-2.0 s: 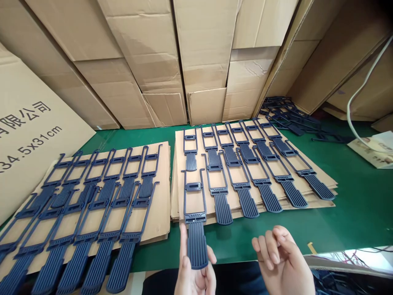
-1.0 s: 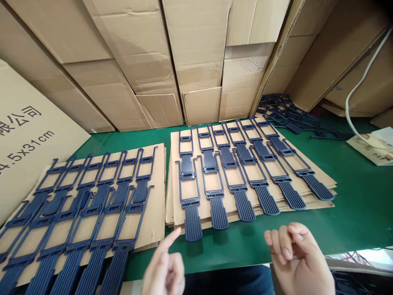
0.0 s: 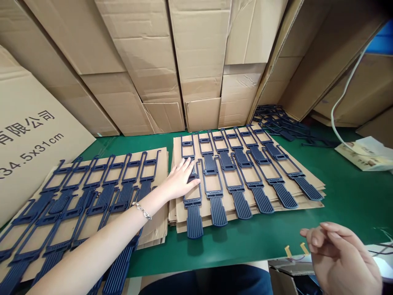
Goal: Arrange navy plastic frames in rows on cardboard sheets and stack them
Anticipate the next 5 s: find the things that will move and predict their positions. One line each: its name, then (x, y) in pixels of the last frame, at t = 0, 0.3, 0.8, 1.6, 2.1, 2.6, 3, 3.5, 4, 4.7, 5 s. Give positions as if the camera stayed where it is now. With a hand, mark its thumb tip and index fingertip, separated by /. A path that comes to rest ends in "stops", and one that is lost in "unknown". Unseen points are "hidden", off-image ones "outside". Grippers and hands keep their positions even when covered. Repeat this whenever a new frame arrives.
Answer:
navy plastic frame: (192, 202) (192, 202) (192, 202) (192, 202) (192, 202) (202, 208) (210, 213) (213, 215) (215, 212) (209, 209) (187, 213)
cardboard sheet with rows of navy frames: (238, 171) (238, 171) (238, 171) (238, 171) (239, 170) (248, 174) (257, 176) (257, 177) (265, 176) (263, 177) (242, 178)
right hand: (324, 235)/(323, 230) (318, 232)/(317, 229) (299, 227)/(296, 225) (320, 172)/(312, 169) (294, 167)/(293, 166) unknown

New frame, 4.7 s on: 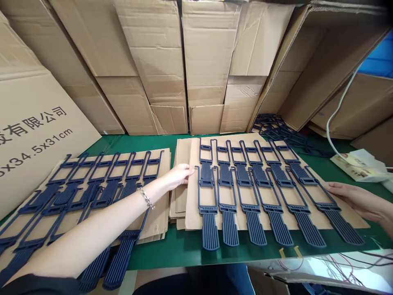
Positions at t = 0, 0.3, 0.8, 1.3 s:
navy plastic frame: (208, 209) (187, 210) (128, 231) (39, 266)
cardboard sheet with rows of navy frames: (260, 180) (241, 180) (188, 187) (140, 196)
left hand: (196, 169)/(195, 172) (178, 170)/(177, 173) (122, 186)/(124, 183) (59, 201)/(62, 200)
right hand: (320, 189)/(320, 186) (299, 187)/(300, 182) (250, 181)/(250, 178) (209, 183)/(209, 180)

